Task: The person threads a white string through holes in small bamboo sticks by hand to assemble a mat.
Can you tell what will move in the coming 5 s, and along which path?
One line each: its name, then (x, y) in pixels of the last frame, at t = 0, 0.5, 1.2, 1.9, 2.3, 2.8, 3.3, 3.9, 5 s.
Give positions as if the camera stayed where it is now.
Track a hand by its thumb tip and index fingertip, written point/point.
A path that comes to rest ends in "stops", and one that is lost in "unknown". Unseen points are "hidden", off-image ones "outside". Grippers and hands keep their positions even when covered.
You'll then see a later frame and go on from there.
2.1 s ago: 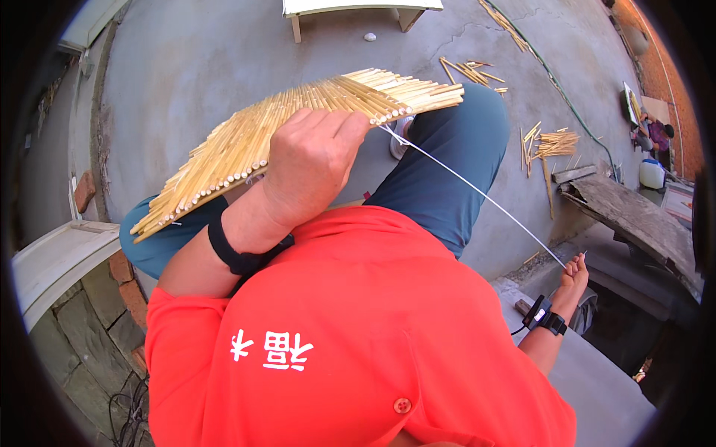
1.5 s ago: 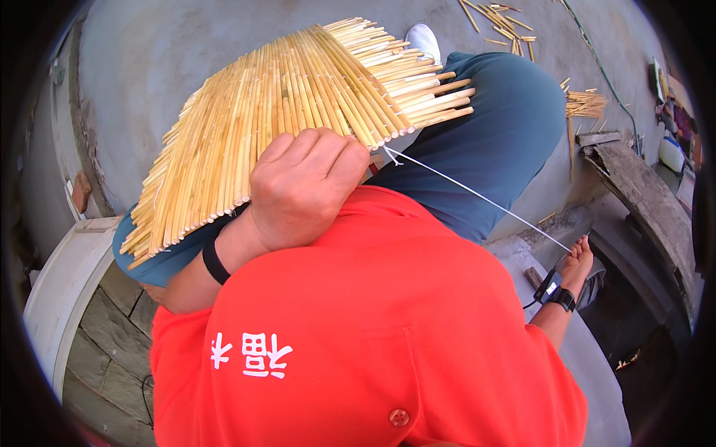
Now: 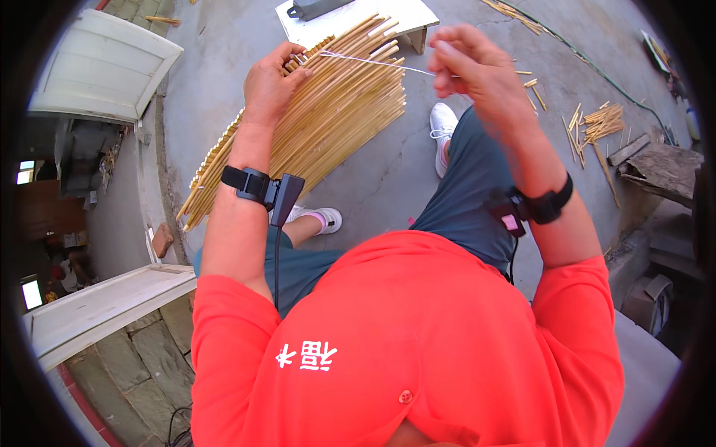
bamboo stick mat: (308, 121) (307, 123) (309, 119) (311, 119) (309, 118) (334, 133) (342, 141) (352, 139) (351, 145)
white string with needle: (378, 63) (330, 59) (327, 59) (328, 60) (328, 59) (364, 92) (405, 151) (411, 170) (423, 181)
left hand: (310, 70)/(303, 55) (304, 69)/(300, 55) (302, 71)/(301, 57) (305, 72)/(302, 58) (306, 72)/(302, 58) (338, 104)/(331, 83) (361, 157)/(367, 133) (367, 175)/(374, 151) (371, 191)/(383, 161)
right hand: (442, 45)/(434, 46) (340, 69)/(335, 71) (337, 71)/(331, 73) (338, 72)/(333, 75) (334, 70)/(330, 71) (366, 109)/(360, 111) (400, 169)/(394, 165) (399, 187)/(396, 178) (405, 189)/(400, 186)

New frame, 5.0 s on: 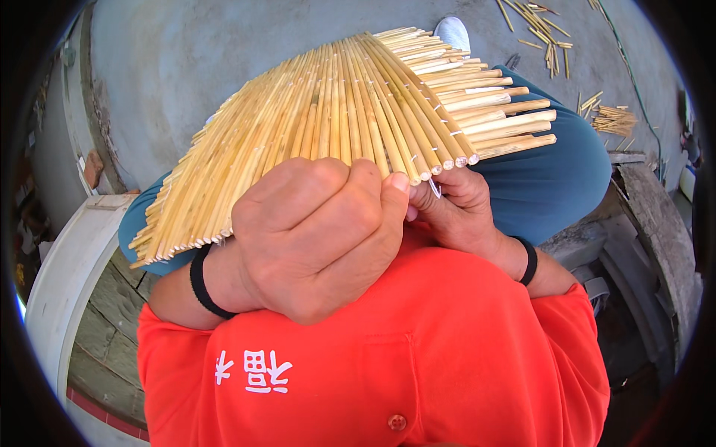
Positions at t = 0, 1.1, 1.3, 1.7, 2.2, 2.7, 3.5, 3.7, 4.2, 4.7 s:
bamboo stick mat: (327, 117) (319, 122) (318, 128) (295, 155) (253, 142) (227, 157) (241, 138) (238, 138) (227, 203) (217, 206)
white string with needle: (434, 188) (436, 185) (438, 176) (433, 148) (414, 110) (369, 208) (409, 106) (343, 194) (334, 205) (329, 216)
left hand: (354, 212)/(390, 182) (355, 219)/(394, 182) (364, 196)/(401, 174) (381, 174)/(389, 176) (353, 71)/(381, 62) (248, 98)/(270, 88) (309, 69)/(314, 40) (311, 79)/(296, 57) (304, 185)/(275, 200) (286, 190)/(285, 200)
right hand: (403, 190)/(396, 183) (410, 175)/(400, 178) (412, 161)/(401, 166) (408, 146)/(401, 151) (421, 83)/(404, 78) (594, 222)/(635, 173) (396, 127)/(405, 121) (344, 306)/(336, 298) (315, 156)/(306, 143) (294, 166)/(296, 165)

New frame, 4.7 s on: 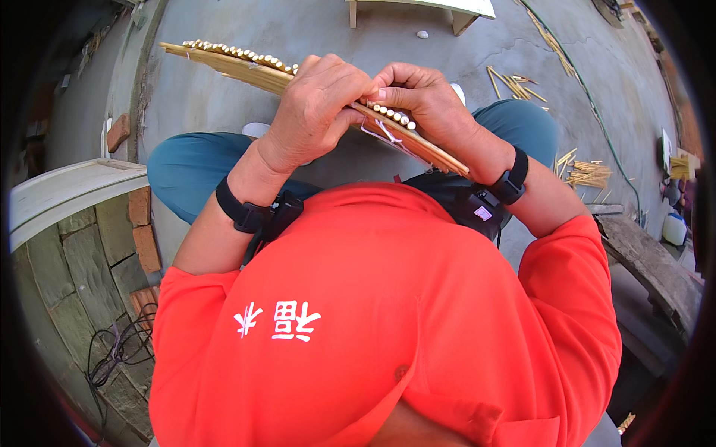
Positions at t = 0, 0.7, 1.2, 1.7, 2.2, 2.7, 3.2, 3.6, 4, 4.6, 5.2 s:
bamboo stick mat: (313, 98) (319, 98) (333, 103) (350, 86) (350, 62) (333, 44) (330, 38) (318, 48) (323, 47) (324, 43) (302, 43)
white string with needle: (385, 132) (390, 125) (420, 66) (415, 95) (410, 42) (379, 9) (376, 7) (349, 28) (345, 27) (337, 34) (300, 22)
left hand: (360, 110)/(372, 95) (364, 104)/(375, 97) (367, 100)/(380, 91) (382, 117)/(380, 98) (422, 69)/(415, 69) (394, 54)/(386, 55) (388, 63)/(381, 59) (382, 82)/(367, 66) (383, 89)/(378, 80) (363, 93)/(360, 71) (359, 77)/(353, 74)
right hand: (374, 91)/(372, 95) (395, 65)/(393, 68) outside (443, 51)/(445, 60) (424, 7)/(431, 7) outside outside outside (410, 70)/(397, 65) (396, 84)/(389, 69) (361, 84)/(355, 65)

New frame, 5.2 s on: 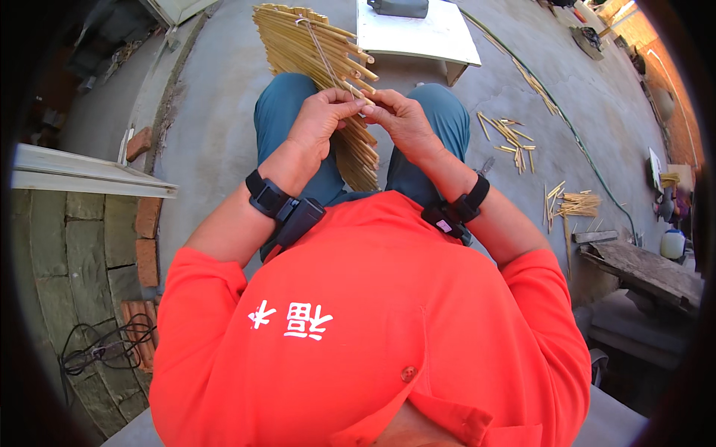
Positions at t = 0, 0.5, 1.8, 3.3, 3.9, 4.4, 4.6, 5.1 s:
bamboo stick mat: (322, 73) (307, 98) (310, 100) (302, 116) (300, 120) (306, 118) (310, 110) (315, 98)
white string with needle: (322, 56) (305, 46) hidden hidden hidden hidden hidden (316, 108)
left hand: (363, 101)/(358, 100) (316, 121)/(305, 123) (297, 128)/(300, 125) (310, 146)/(305, 135) (311, 151)/(307, 152) (309, 158)/(303, 153) (294, 138)/(295, 132) (309, 127)/(317, 140)
right hand: (364, 107)/(360, 95) (308, 138)/(313, 97) (312, 123)/(309, 119) (313, 153)/(311, 128) (312, 152)/(314, 123) (320, 147)/(318, 123) (324, 143)/(324, 121) (348, 141)/(343, 122)

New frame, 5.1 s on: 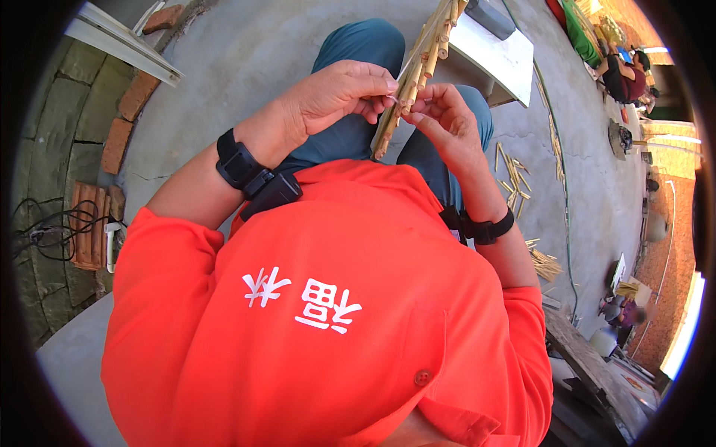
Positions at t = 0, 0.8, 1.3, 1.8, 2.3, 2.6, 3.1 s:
bamboo stick mat: (423, 61) (422, 59) (406, 74) (427, 57) (435, 48) (435, 48) (440, 45)
white string with needle: (412, 69) (404, 83) (385, 70) outside outside (435, 9) (448, 32)
left hand: (394, 83)/(392, 99) (387, 110)/(394, 107) (368, 107)/(367, 98) outside outside outside outside
right hand: (414, 115)/(418, 95) (412, 129)/(416, 110) (403, 120)/(405, 101) (460, 42)/(457, 35) (441, 33)/(441, 36) (460, 30)/(455, 32) (469, 57)/(460, 64)

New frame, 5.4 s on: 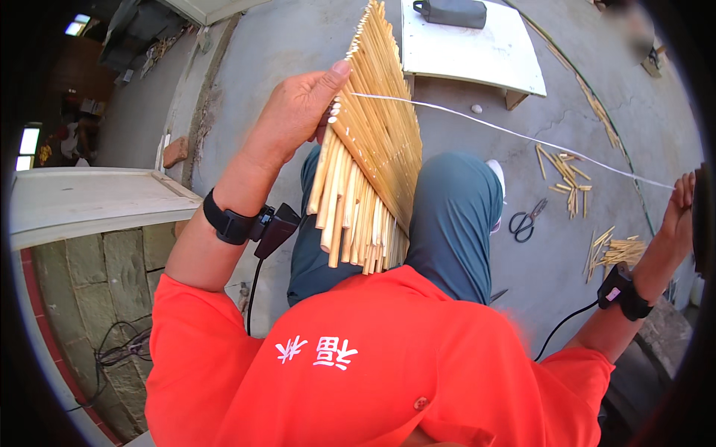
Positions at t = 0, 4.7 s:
bamboo stick mat: (371, 145) (362, 218)
white string with needle: (520, 136) (453, 239)
left hand: (341, 67)/(343, 104) (338, 241)/(342, 277)

